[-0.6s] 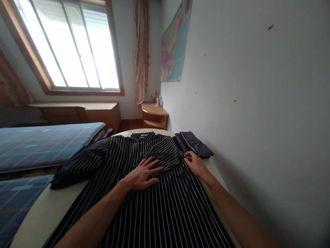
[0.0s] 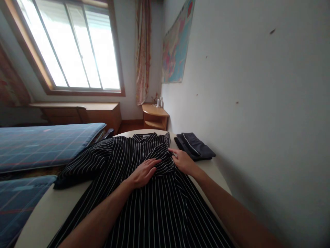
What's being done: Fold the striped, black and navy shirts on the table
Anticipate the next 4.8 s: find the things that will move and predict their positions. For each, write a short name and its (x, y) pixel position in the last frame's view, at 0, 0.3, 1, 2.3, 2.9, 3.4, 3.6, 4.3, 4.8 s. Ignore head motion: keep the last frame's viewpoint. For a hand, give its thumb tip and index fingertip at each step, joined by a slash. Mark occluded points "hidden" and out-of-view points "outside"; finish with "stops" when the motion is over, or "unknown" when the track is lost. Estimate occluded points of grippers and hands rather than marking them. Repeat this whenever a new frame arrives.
left hand: (156, 169)/(161, 161) (151, 162)/(155, 154) (156, 154)/(157, 148) (148, 152)/(149, 151) (153, 160)/(150, 153) (155, 150)/(150, 144) (157, 153)/(154, 146) (162, 209)/(167, 210) (161, 213)/(169, 213)
right hand: (173, 156)/(167, 149) (159, 174)/(154, 162) (169, 177)/(164, 168) (159, 209)/(151, 191) (163, 188)/(157, 178) (174, 180)/(179, 180) (182, 204)/(181, 189) (174, 177)/(170, 174) (171, 180)/(167, 177)

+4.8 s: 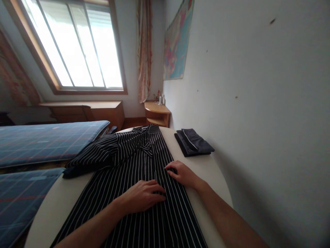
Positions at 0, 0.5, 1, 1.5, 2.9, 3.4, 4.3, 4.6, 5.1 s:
black shirt with white stripes: (140, 176) (141, 176) (139, 174) (139, 174) (146, 176) (146, 171) (143, 166) stops
left hand: (158, 200)/(165, 201) (169, 214)/(167, 214) (171, 216)/(169, 215) (162, 222)/(163, 222) (164, 180)/(170, 172) (161, 181)/(167, 167) (161, 185)/(168, 167) stops
right hand: (169, 172)/(165, 169) (169, 169)/(165, 167) (157, 160)/(154, 162) (153, 158)/(149, 156) (166, 162)/(161, 160) (167, 136)/(166, 134) (162, 129)/(160, 129) (154, 131)/(156, 132) (151, 133)/(151, 130)

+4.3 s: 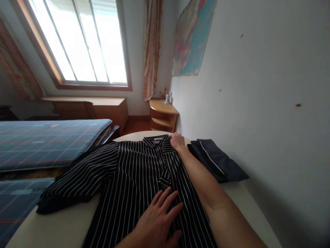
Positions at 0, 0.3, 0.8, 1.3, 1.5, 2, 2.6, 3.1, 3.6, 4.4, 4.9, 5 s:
black shirt with white stripes: (148, 194) (149, 195) (149, 195) (148, 193) (148, 194) (148, 195) (150, 198) (151, 204) (155, 205) (152, 207) (153, 212) (153, 209)
right hand: (172, 138)/(169, 137) (162, 141)/(164, 142) (158, 143)/(159, 139) (160, 144)/(166, 138) (159, 145)/(167, 138) (162, 149)/(162, 150) (160, 152)/(165, 150) (169, 162)/(168, 158) (174, 161)/(175, 157) (175, 161)/(176, 156) (161, 173)/(160, 167) (145, 196)/(142, 185)

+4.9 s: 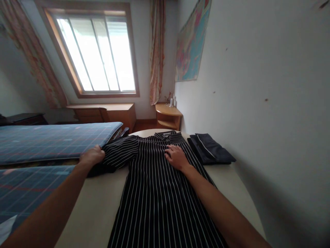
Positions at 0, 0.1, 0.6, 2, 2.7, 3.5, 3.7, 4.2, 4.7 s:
left hand: (103, 149)/(100, 150) (103, 145)/(100, 146) (131, 140)/(131, 139) (138, 165)/(139, 164) (131, 163)/(130, 158) (130, 163)/(136, 158) (131, 159)/(134, 160) (132, 160)/(135, 158) (133, 158)/(134, 155)
right hand: (165, 155)/(164, 152) (153, 167)/(150, 162) (132, 195)/(128, 182) (147, 157)/(152, 147) (171, 149)/(173, 140) (152, 144)/(151, 142) (146, 140)/(146, 138) (141, 135)/(138, 133) (148, 142)/(147, 139)

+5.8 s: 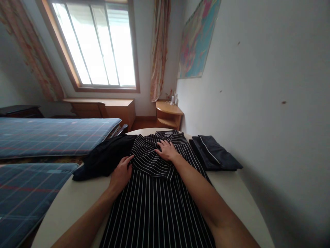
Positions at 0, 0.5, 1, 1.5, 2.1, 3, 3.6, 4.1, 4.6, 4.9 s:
black shirt with white stripes: (161, 185) (159, 180) (160, 179) (162, 181) (163, 181) (167, 183) (174, 183) (174, 183) (172, 177) (172, 179)
left hand: (130, 164)/(134, 156) (132, 164)/(134, 158) (134, 164)/(136, 157) (134, 164)/(136, 158) (133, 162)/(137, 158) (144, 169)/(151, 166) (168, 169)/(174, 165) (170, 174)/(168, 161) (166, 164)/(165, 154) (159, 179)/(160, 171)
right hand: (155, 149)/(158, 143) (153, 139)/(158, 135) (151, 137)/(157, 134) (154, 140)/(163, 137) (145, 141)/(147, 140) (149, 146)/(147, 136) (168, 148)/(166, 139) (170, 157)/(171, 149) (169, 155)/(171, 147) (170, 155)/(168, 148)

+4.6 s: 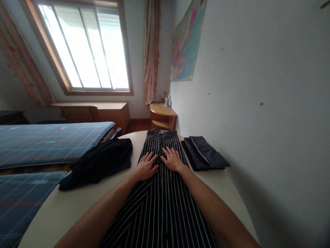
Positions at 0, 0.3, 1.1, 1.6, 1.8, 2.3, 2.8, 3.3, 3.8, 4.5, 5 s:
black shirt with white stripes: (164, 179) (163, 181) (163, 190) (163, 191) (163, 188) (162, 182) (161, 187) (161, 186) (162, 186) (162, 189) (162, 193)
left hand: (157, 166)/(157, 156) (150, 182)/(152, 174) outside/(160, 217) outside outside outside outside outside outside (149, 207)/(154, 187) (139, 188)/(145, 181)
right hand: (161, 157)/(163, 149) (162, 157)/(160, 150) (162, 179)/(154, 173) (162, 176)/(156, 173) (161, 178)/(155, 176) (163, 179)/(155, 172) (163, 162)/(159, 157) (159, 152)/(158, 152) (165, 154)/(163, 154) (156, 177)/(163, 163) (141, 225)/(138, 202)

